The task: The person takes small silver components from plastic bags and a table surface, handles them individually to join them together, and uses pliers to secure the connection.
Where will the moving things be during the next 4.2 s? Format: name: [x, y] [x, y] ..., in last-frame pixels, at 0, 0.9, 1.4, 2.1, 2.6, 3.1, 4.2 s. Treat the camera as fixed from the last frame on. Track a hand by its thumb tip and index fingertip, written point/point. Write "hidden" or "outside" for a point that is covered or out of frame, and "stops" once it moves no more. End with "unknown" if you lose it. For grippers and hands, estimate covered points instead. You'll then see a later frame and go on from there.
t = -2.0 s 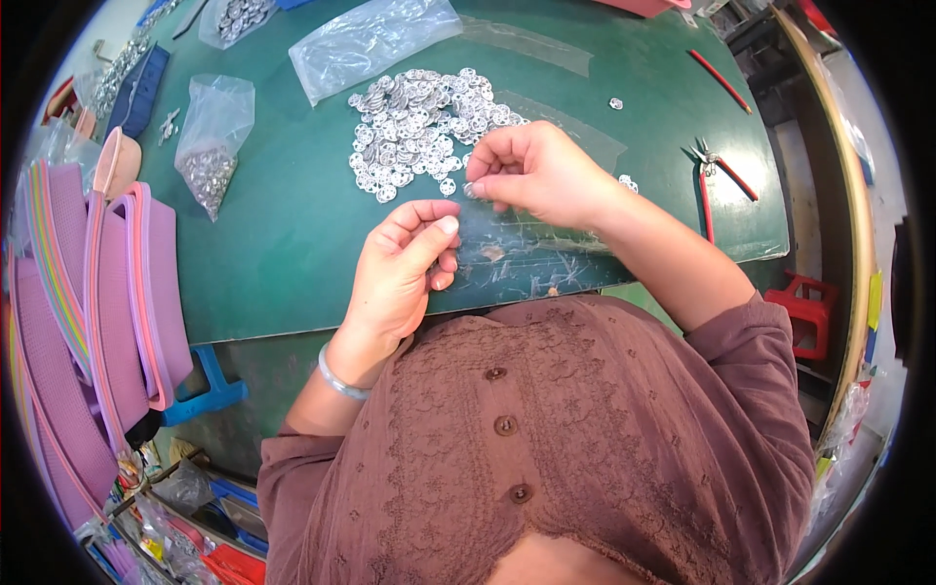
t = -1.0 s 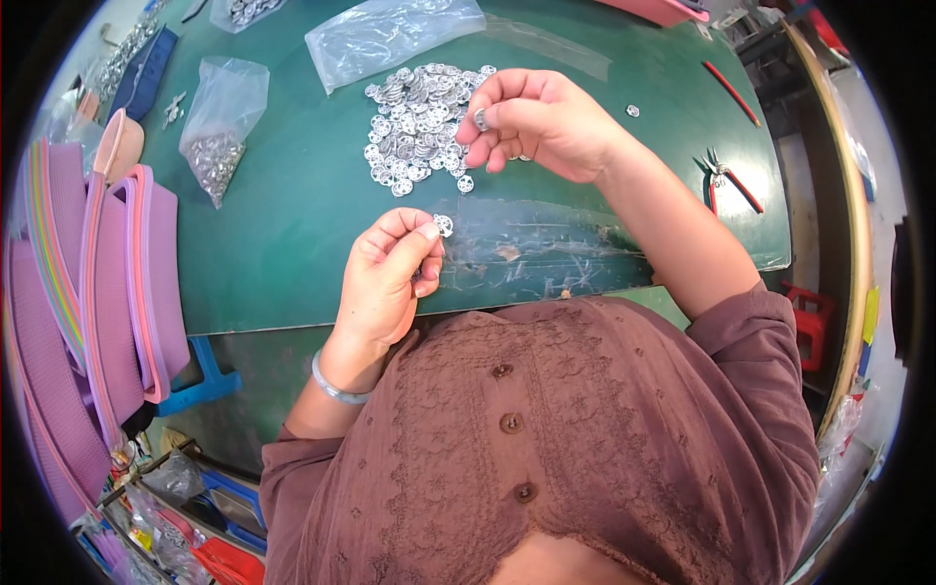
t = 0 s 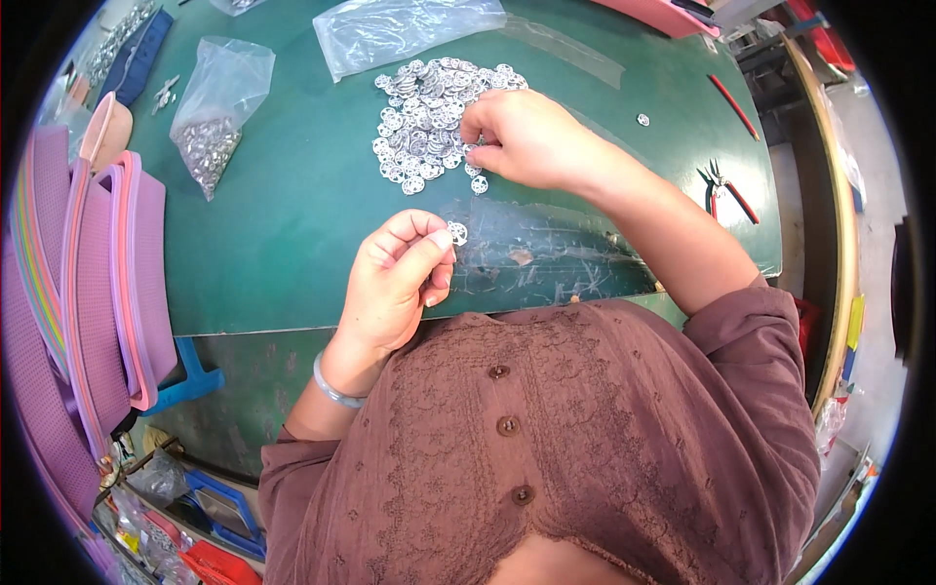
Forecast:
right hand: [479, 150]/[476, 140] [484, 182]/[467, 179] [487, 147]/[468, 144] [486, 180]/[453, 163] [459, 139]/[447, 124] [490, 96]/[490, 94] [491, 117]/[499, 120]

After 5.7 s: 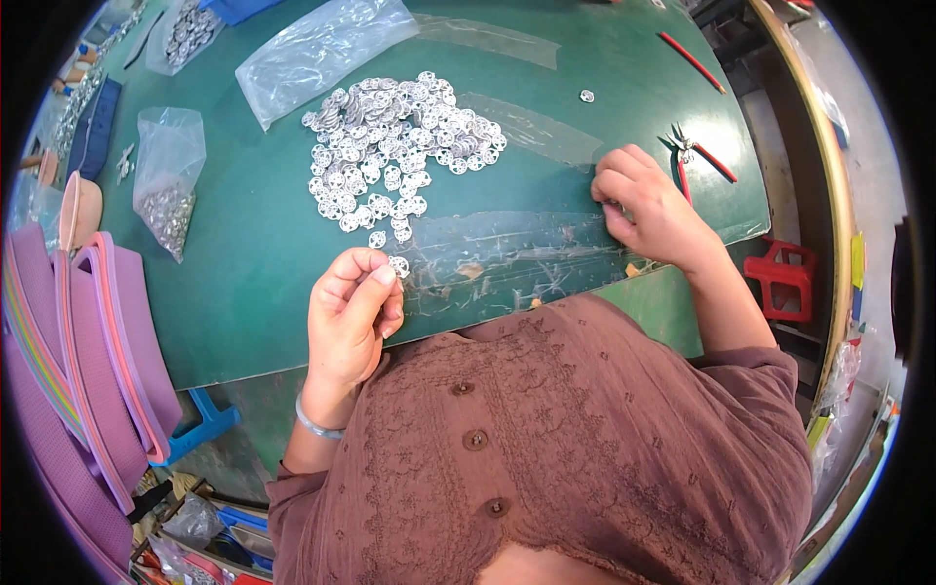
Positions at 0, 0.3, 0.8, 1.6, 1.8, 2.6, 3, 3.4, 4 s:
small round silver component: [398, 266] [400, 267] [401, 268] [404, 267] [405, 269] [406, 270] [404, 271] [412, 273] [420, 263]
pile of round silver components: [386, 142] [386, 142] [386, 145] [387, 153] [380, 160] [386, 162] [387, 161] [385, 163] [392, 155]
left hand: [384, 267]/[386, 272] [386, 267]/[389, 272] [388, 268]/[388, 268] [391, 268]/[391, 268] [392, 270]/[393, 269] [395, 272]/[395, 272] [391, 272]/[392, 273] [399, 273]/[399, 270] [406, 268]/[410, 269]
right hand: [615, 205]/[609, 198] [608, 188]/[601, 172] [488, 195]/[471, 188] [370, 225]/[322, 179] [425, 216]/[375, 173] [368, 206]/[332, 140] [367, 234]/[318, 179] [450, 228]/[409, 152] [478, 224]/[440, 153]

